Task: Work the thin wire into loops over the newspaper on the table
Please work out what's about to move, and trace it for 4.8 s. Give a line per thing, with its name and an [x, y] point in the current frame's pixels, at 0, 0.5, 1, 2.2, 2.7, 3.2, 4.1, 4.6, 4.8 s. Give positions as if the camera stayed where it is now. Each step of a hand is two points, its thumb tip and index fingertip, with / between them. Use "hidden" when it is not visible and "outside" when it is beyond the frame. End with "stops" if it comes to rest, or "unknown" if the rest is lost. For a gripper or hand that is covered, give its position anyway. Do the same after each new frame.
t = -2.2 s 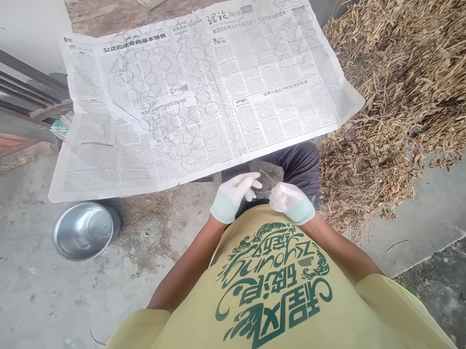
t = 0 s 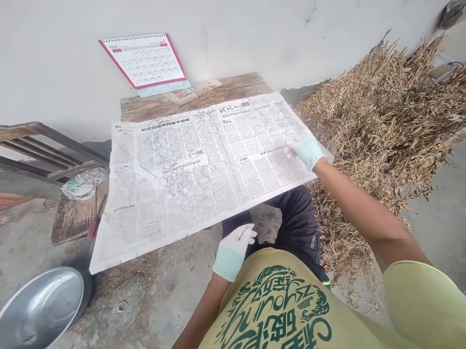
thin bent wire: [285, 140] [295, 147] [302, 137] hidden hidden hidden hidden hidden hidden
thin bent wire: hidden hidden hidden hidden hidden [230, 171] [245, 205] [247, 209] [249, 211]
left hand: [249, 229]/[253, 227] [246, 234]/[250, 233] [252, 239]/[255, 239] [254, 241]/[260, 238] [242, 240]/[248, 237] [235, 236]/[242, 231] [237, 207]/[243, 205] [242, 212]/[247, 210] [244, 215]/[249, 213]
right hand: [284, 144]/[286, 148] [294, 144]/[294, 147] [305, 135]/[306, 135] [258, 159]/[265, 163] unknown

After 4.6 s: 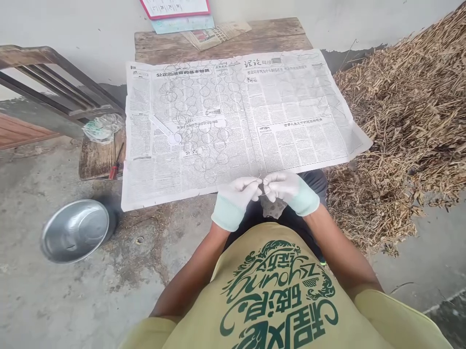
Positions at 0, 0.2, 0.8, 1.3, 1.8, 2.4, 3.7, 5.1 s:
left hand: [257, 183]/[262, 183] [258, 187]/[263, 186] [264, 193]/[268, 190] [264, 191]/[267, 187] [271, 200]/[275, 198] [265, 193]/[269, 191] [267, 198]/[264, 209] [273, 207]/[269, 217]
right hand: [267, 185]/[265, 184] [270, 188]/[269, 188] [276, 182]/[276, 189] [273, 184]/[269, 181] [277, 186]/[272, 187] [271, 196]/[269, 195] [277, 187]/[271, 190] [277, 183]/[273, 186]

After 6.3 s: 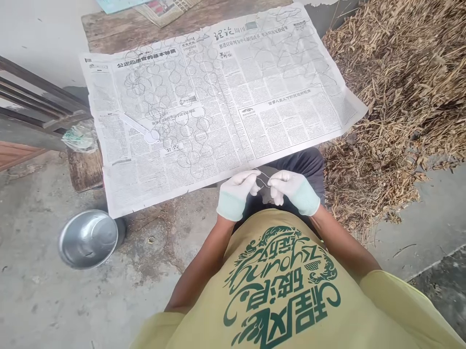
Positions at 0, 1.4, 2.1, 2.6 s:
thin bent wire: [263, 179] [259, 186] [255, 196] [257, 206]
left hand: [254, 175]/[259, 171] [250, 190]/[258, 188] [250, 181]/[253, 177] [253, 181]/[254, 172]
right hand: [269, 180]/[270, 187] [267, 181]/[270, 188] [264, 188]/[271, 197] [263, 197]/[272, 206]

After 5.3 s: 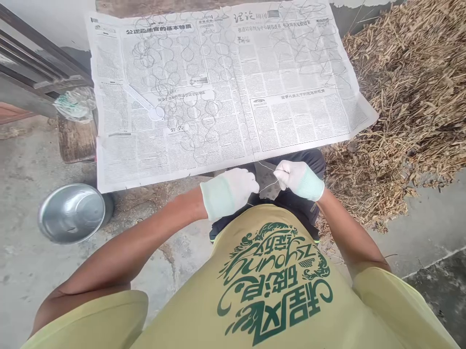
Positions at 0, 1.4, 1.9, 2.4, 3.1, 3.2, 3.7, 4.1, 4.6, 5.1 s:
thin bent wire: [267, 184] [262, 175] [262, 179] [261, 180] [261, 180] [260, 179] [258, 179] [257, 184] [260, 179] [271, 166]
right hand: [274, 171]/[281, 182] [269, 169]/[264, 173] [272, 174]/[268, 176] [269, 176]/[270, 186] [266, 181]/[265, 187] [265, 180]/[266, 188] [264, 184]/[265, 192] [271, 181]/[272, 189] [272, 177]/[269, 181] [264, 178]/[261, 181]

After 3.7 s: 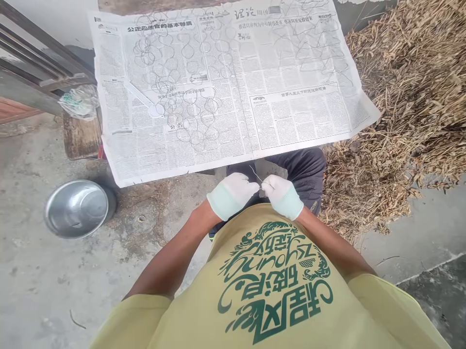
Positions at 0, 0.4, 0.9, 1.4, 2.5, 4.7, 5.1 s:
thin bent wire: [258, 177] [256, 183] [259, 177] [270, 165] [272, 169] [265, 201] [281, 201]
left hand: [251, 188]/[247, 197] [240, 174]/[240, 168] [239, 176]/[243, 176] [248, 180]/[252, 177] [251, 193]/[259, 192] [255, 219]/[240, 223] [257, 193]/[250, 187]
right hand: [263, 183]/[265, 190] [271, 179]/[272, 188] [271, 176]/[268, 180] [263, 176]/[260, 180] [275, 176]/[273, 192] [275, 212]/[276, 220] [297, 200]/[291, 213]

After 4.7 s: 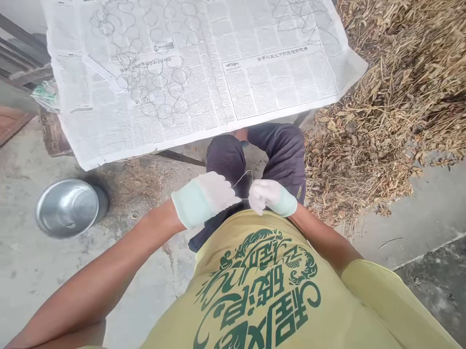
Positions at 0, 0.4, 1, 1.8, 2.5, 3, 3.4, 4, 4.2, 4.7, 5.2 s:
thin bent wire: [248, 178] [263, 176] [251, 162] [233, 157] [239, 162] [233, 160] [229, 158] [229, 144] [231, 145] [233, 150] [233, 152]
left hand: [239, 199]/[224, 205] [234, 166]/[229, 163] [245, 175]/[249, 179] [227, 168]/[234, 162] [226, 158]/[237, 151] [217, 151]/[228, 147] [217, 149]/[226, 145] [216, 140]/[222, 138] [221, 144]/[224, 140] [219, 148]/[223, 140] [218, 152]/[225, 145]
right hand: [255, 187]/[260, 198] [279, 172]/[276, 188] [251, 179]/[249, 184] [240, 161]/[231, 160] [232, 140]/[226, 144] [227, 134]/[220, 139] [225, 125]/[216, 138] [233, 148]/[234, 156] [232, 146]/[238, 157] [236, 148]/[239, 159] [239, 147]/[242, 159]

